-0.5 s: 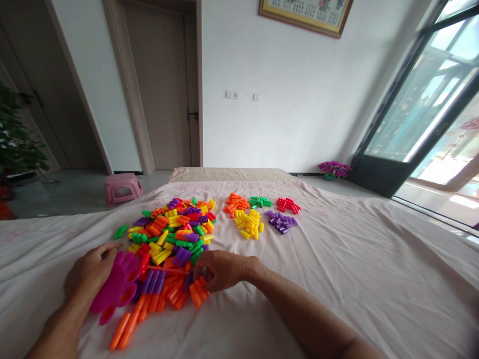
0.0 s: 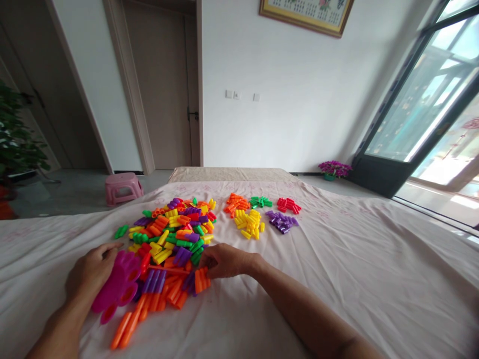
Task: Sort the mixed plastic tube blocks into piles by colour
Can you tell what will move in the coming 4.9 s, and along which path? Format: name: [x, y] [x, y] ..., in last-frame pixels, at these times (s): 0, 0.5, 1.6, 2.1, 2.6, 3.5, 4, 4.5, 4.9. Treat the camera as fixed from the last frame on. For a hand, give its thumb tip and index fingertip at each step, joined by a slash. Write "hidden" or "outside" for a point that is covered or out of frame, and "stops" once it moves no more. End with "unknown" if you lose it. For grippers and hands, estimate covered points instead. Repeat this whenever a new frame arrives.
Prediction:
orange triple tube block: [201, 280] [203, 277] [202, 275] [221, 226] hidden hidden hidden hidden hidden
small green tube block: hidden hidden hidden [199, 249] [199, 249] [194, 255] [200, 246] [236, 213] hidden
right hand: [211, 278]/[202, 273] [214, 276]/[205, 274] [213, 274]/[205, 272] [222, 230]/[224, 227] [237, 218]/[235, 212] [199, 259]/[195, 251] [207, 246]/[205, 244] [241, 211]/[241, 212] [250, 210]/[251, 204]

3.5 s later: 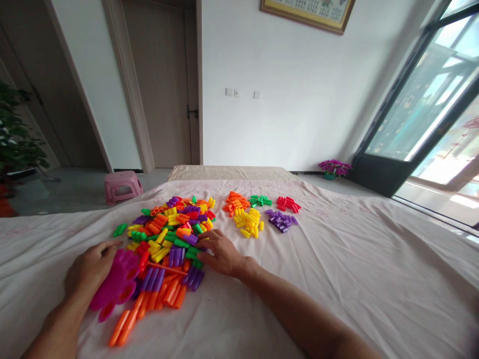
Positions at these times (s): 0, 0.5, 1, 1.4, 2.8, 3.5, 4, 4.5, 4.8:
small green tube block: [193, 253] [199, 244] [235, 212] hidden hidden hidden hidden hidden hidden
orange double tube block: hidden hidden [184, 238] [184, 238] [184, 238] [191, 242] [190, 255] [195, 247] [197, 242]
small purple tube block: hidden hidden [196, 237] [196, 237] [196, 237] [195, 252] [202, 256] [205, 249] [206, 246]
right hand: [197, 257]/[194, 250] [206, 244]/[204, 242] [240, 210]/[240, 211] [250, 208]/[250, 202] [205, 252]/[209, 256] [198, 259]/[196, 237] [199, 270]/[193, 253] [204, 251]/[199, 241] [206, 246]/[202, 238]

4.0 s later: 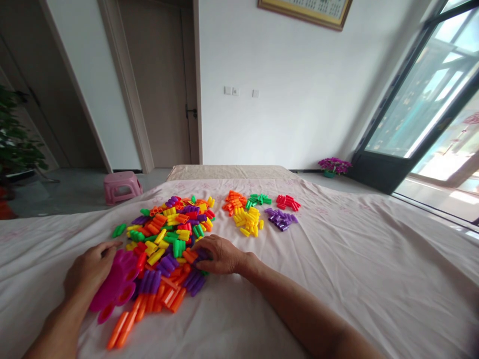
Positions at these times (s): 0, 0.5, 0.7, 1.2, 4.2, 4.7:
orange double tube block: [190, 255] [194, 247] [197, 242] [196, 249] [199, 243] [206, 228]
small purple tube block: [202, 255] [204, 249] [206, 245] hidden [207, 245] [213, 234]
right hand: [198, 269]/[192, 253] [204, 251]/[199, 241] [205, 246]/[201, 237] [205, 251]/[200, 245] [209, 246]/[204, 239] [213, 232]/[211, 228]

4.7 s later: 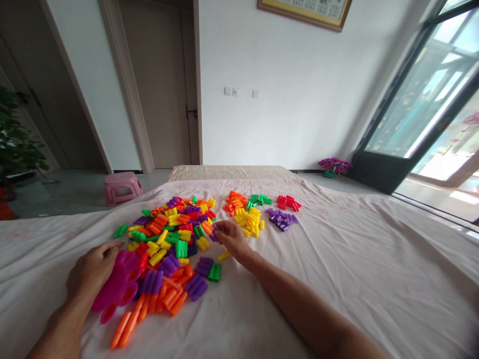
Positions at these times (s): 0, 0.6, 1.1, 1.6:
orange double tube block: [207, 228] [225, 209] [194, 242] [183, 235]
small purple tube block: [214, 234] [232, 214] [205, 242] hidden
left hand: [118, 246]/[119, 247] [118, 237]/[112, 231] [191, 241]/[191, 241] [179, 238]/[179, 234]
right hand: [214, 232]/[213, 228] [232, 215]/[231, 210] [208, 242]/[200, 238] [278, 207]/[277, 209]

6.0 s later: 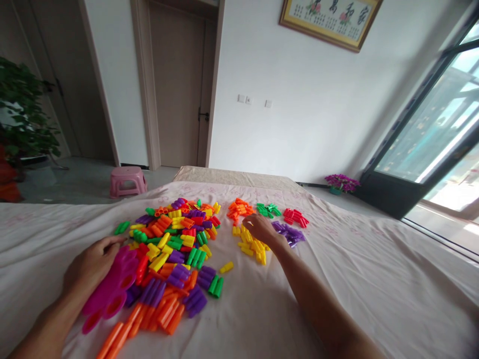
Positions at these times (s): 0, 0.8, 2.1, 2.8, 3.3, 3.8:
yellow double tube block: [205, 251] [214, 244] hidden hidden hidden hidden
green triple tube block: [196, 258] [196, 258] [196, 258] [194, 260] [238, 218] hidden
right hand: [247, 223]/[245, 225] [219, 251]/[209, 240] [248, 231]/[242, 227] [202, 259]/[197, 250] [244, 220]/[240, 217] [265, 210]/[265, 201]

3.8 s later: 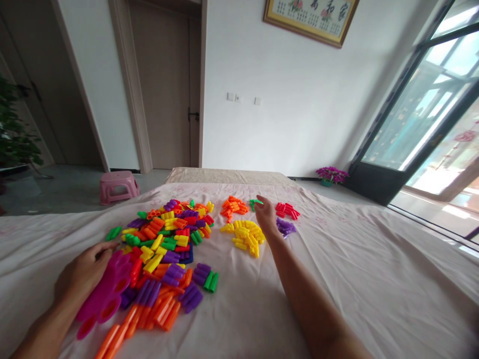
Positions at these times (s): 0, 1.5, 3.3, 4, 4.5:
green double tube block: [211, 281] [211, 281] [211, 281] [215, 255] [264, 205]
right hand: [256, 206]/[257, 197] [197, 298]/[194, 263] [238, 242]/[230, 237] [213, 264]/[212, 254] [262, 208]/[262, 202]

